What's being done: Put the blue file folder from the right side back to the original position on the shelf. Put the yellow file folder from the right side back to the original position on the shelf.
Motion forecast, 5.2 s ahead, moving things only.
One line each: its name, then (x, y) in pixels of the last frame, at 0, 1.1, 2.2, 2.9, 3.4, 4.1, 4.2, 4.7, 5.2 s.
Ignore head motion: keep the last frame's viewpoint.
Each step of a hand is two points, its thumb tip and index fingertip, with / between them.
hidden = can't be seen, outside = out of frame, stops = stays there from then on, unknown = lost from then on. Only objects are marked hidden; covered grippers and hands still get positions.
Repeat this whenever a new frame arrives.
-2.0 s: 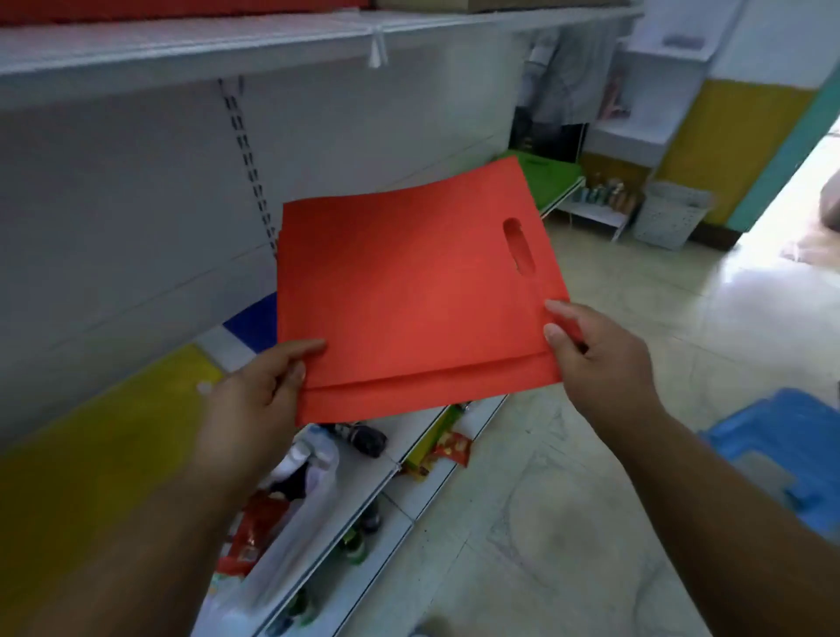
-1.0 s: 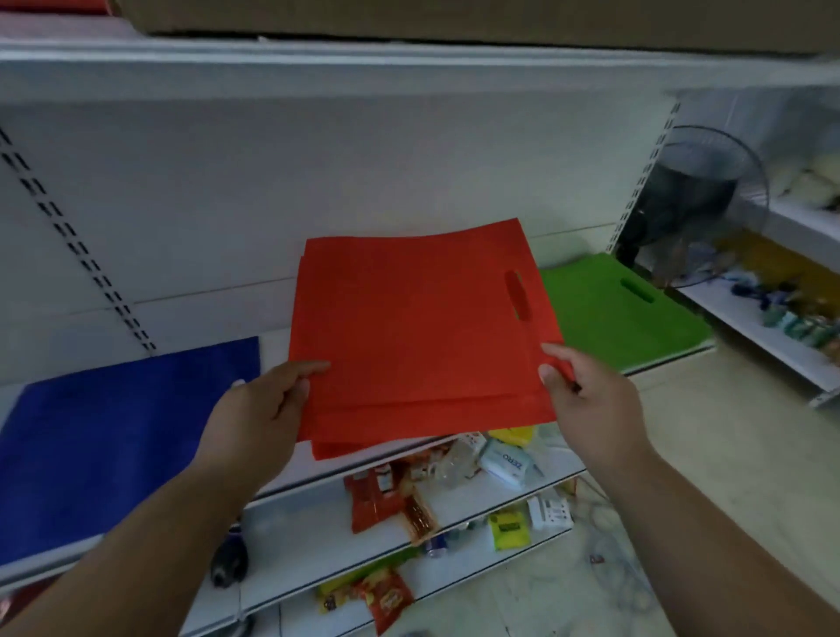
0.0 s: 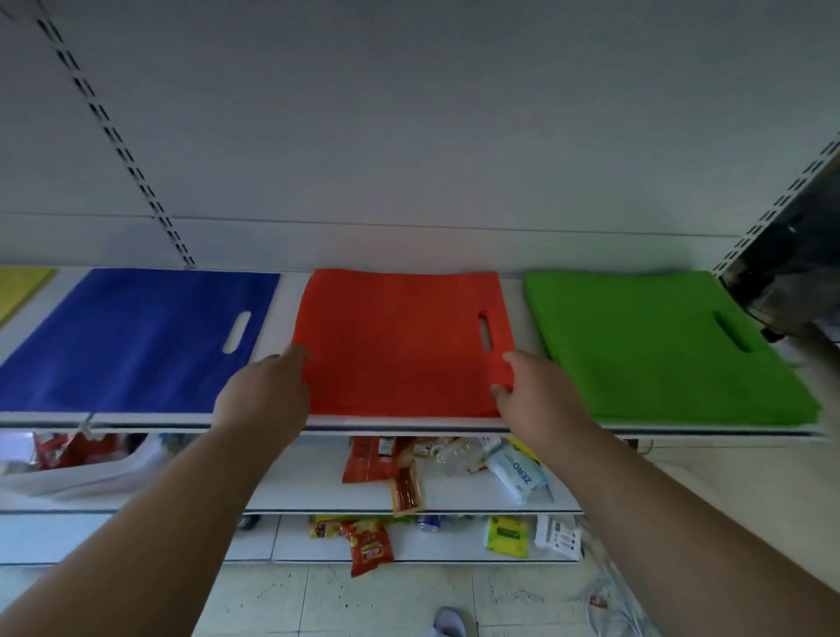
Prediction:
red bag-style folders: (404, 344) (311, 320) stops
red bag-style folders: hidden outside outside outside outside outside outside outside (258, 515)
left hand: (290, 372)/(306, 355) outside outside outside outside outside outside outside (125, 420)/(153, 404)
right hand: (491, 381)/(503, 359) outside outside outside outside outside outside outside outside

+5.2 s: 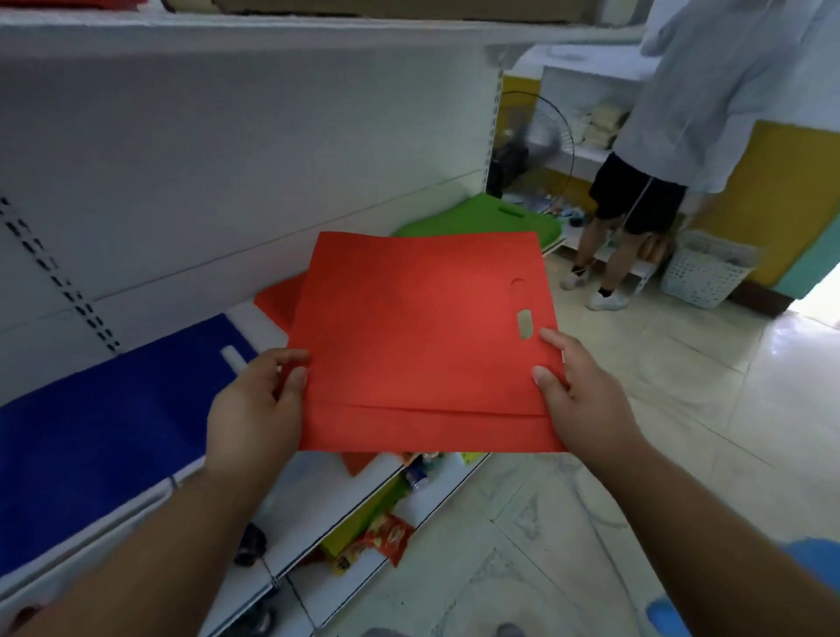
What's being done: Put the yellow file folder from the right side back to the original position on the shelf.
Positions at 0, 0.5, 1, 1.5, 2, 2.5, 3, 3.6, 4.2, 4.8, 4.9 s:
red bag-style folders: (427, 341) (372, 302) (359, 303) (357, 308) (363, 283) stops
left hand: (298, 366)/(306, 350) (288, 329)/(296, 325) (311, 329)/(307, 322) (335, 335)/(329, 334) (310, 391)/(289, 377) outside unknown
right hand: (536, 366)/(540, 328) (465, 276)/(451, 254) (439, 269)/(412, 252) (429, 279)/(425, 271) (343, 292)/(323, 267) outside unknown

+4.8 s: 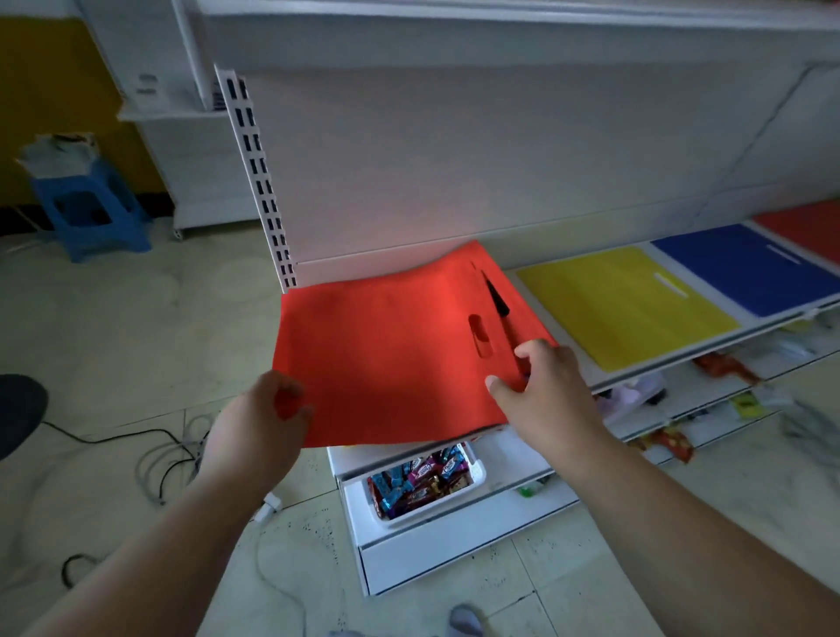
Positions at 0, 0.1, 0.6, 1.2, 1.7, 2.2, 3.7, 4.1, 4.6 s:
red bag-style folders: (391, 357) (398, 356) (507, 320) outside outside outside (819, 236) stops
left hand: (304, 405)/(303, 392) (303, 401)/(308, 394) (454, 388)/(463, 376) (838, 293)/outside outside outside outside outside (779, 626)/(714, 622)
right hand: (488, 374)/(517, 351) (482, 374)/(504, 338) (669, 349)/(666, 313) outside outside outside outside outside (724, 410)/(674, 377)

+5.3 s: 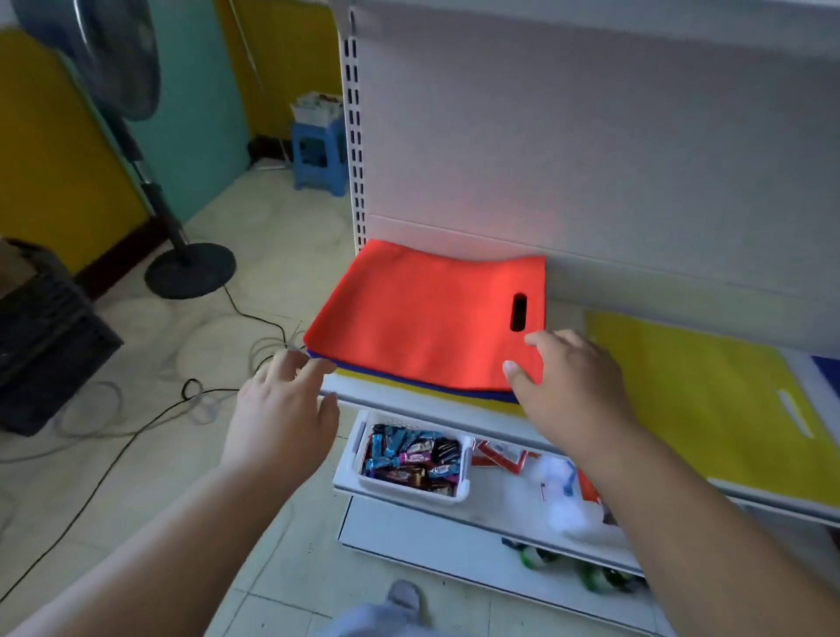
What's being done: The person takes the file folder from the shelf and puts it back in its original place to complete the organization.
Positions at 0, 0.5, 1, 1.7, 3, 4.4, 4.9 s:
red bag-style folders: (427, 315) (404, 314) (385, 325) (839, 515) outside outside outside
left hand: (324, 398)/(324, 373) (296, 317)/(304, 305) (268, 330)/(283, 325) (640, 462)/(680, 451) outside outside outside
right hand: (507, 364)/(526, 343) (468, 352)/(495, 377) (438, 364)/(456, 327) outside outside outside outside

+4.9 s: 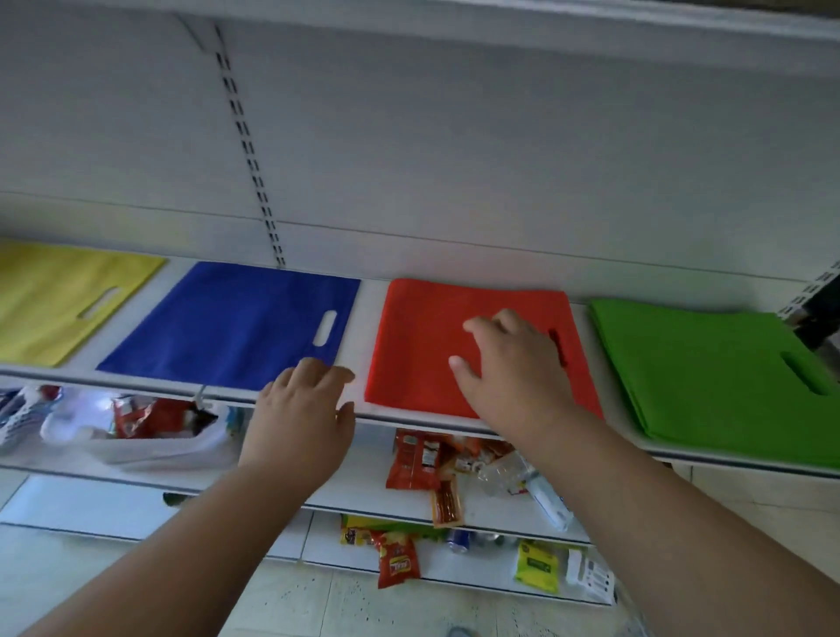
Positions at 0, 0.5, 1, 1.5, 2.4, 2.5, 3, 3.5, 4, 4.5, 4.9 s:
red bag-style folders: outside outside outside outside outside outside outside outside (34, 397) (399, 462) (458, 346)
left hand: (349, 404)/(349, 374) outside outside outside outside outside outside outside outside (230, 382)/(265, 367) (308, 339)/(334, 320)
right hand: (454, 355)/(468, 331) outside outside outside outside outside outside outside outside outside (548, 451)/(560, 419)

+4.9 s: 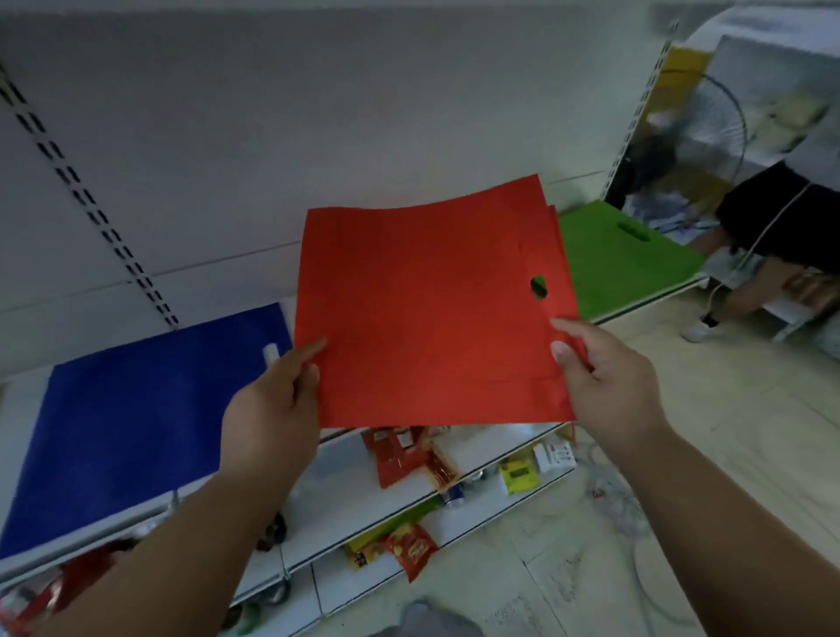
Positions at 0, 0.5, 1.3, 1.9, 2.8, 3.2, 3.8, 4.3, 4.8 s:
red bag-style folders: (433, 309) (412, 291) stops
left hand: (308, 363)/(322, 333) (339, 333)/(342, 309) (385, 365)/(370, 355) outside unknown
right hand: (556, 346)/(550, 320) (522, 286)/(509, 253) (503, 307)/(498, 287) outside unknown

